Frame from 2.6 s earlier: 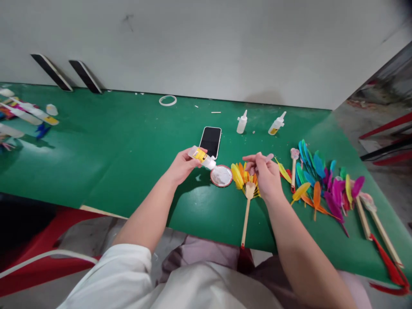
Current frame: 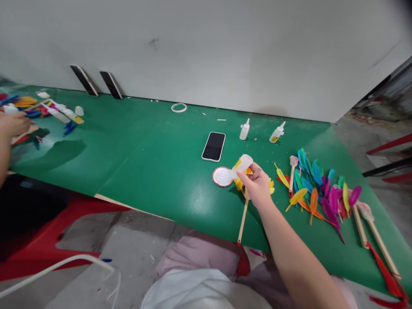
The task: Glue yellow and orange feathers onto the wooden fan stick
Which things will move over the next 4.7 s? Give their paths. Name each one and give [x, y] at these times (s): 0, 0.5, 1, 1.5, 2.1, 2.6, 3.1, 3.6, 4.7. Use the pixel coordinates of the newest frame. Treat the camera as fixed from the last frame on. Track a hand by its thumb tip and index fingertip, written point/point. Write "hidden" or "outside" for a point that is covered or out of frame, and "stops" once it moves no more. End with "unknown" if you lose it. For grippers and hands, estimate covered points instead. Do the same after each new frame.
white glue bottle with yellow label: [241, 167] [240, 168] [239, 168] [235, 162] [206, 160] [209, 158] [201, 156] stops
pink metal tweezers: hidden hidden hidden hidden hidden [248, 172] [237, 174] stops
right hand: [239, 170]/[242, 168] [236, 172]/[239, 166] [235, 174]/[236, 167] [233, 167]/[233, 159] [235, 159]/[232, 164] [243, 164]/[231, 170] [229, 174]/[227, 171] [232, 177]/[230, 177] [231, 179]/[229, 180]

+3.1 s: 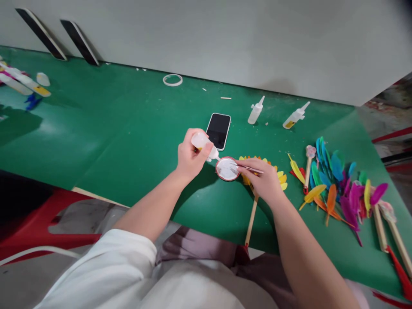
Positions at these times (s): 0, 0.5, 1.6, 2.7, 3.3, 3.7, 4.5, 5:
white glue bottle with yellow label: [205, 145] [206, 146] [208, 147] [212, 149] [216, 151] [212, 146] [225, 167] [225, 167]
pink metal tweezers: [248, 168] [248, 170] [247, 171] [248, 170] [250, 168] [258, 161] [257, 160] [259, 158]
left hand: [212, 142]/[207, 139] [216, 144]/[208, 141] [218, 145]/[210, 142] [223, 148]/[215, 145] [225, 149]/[219, 147] [218, 137]/[215, 143] [235, 159]/[236, 159] [236, 162]/[235, 161]
right hand: [239, 168]/[235, 163] [240, 171]/[238, 171] [239, 173]/[237, 174] [238, 172]/[236, 171] [241, 168]/[239, 169] [255, 158]/[253, 158] [248, 160]/[247, 158] [250, 158]/[250, 156]

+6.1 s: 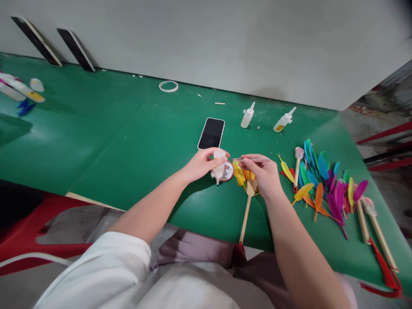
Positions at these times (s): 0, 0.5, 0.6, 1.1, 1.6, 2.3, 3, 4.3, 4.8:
white glue bottle with yellow label: [219, 164] [219, 164] [218, 165] [217, 170] [218, 169] [217, 172] [214, 161] [206, 148] [206, 148]
pink metal tweezers: [250, 160] [250, 160] [250, 160] [251, 160] [252, 160] [251, 160] [251, 161] [238, 170] [242, 166]
left hand: [228, 159]/[229, 157] [228, 158]/[230, 158] [227, 159]/[229, 159] [228, 164]/[229, 162] [228, 163]/[227, 164] [227, 161]/[230, 162] [220, 149]/[223, 152] [204, 132]/[210, 138] [203, 131]/[209, 141]
right hand: [243, 158]/[241, 159] [241, 160]/[240, 161] [242, 159]/[240, 160] [243, 158]/[241, 159] [244, 158]/[243, 158] [243, 158]/[242, 159] [242, 160]/[240, 161] [229, 172]/[226, 171] [234, 167]/[232, 167]

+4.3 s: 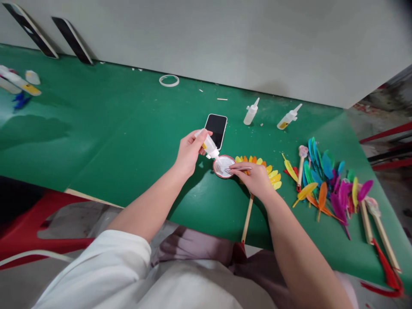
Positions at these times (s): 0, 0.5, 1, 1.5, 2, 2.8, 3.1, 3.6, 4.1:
white glue bottle with yellow label: [209, 145] [208, 145] [243, 140] [273, 140] [273, 144] [271, 141] stops
pink metal tweezers: [241, 168] [245, 164] [282, 174] [311, 175] [305, 176] [306, 182] [303, 182] stops
left hand: [207, 128]/[212, 135] [206, 128]/[211, 137] [256, 114]/[246, 132] [299, 107]/[277, 136] [307, 129]/[273, 146] [286, 102]/[276, 138] [282, 103]/[277, 133] [285, 108]/[272, 138] [284, 104]/[273, 139]
right hand: [231, 170]/[229, 169] [237, 165]/[234, 165] [279, 172]/[275, 170] [305, 172]/[299, 169] [301, 173]/[296, 170] [298, 179]/[295, 176] [295, 180]/[292, 176] stops

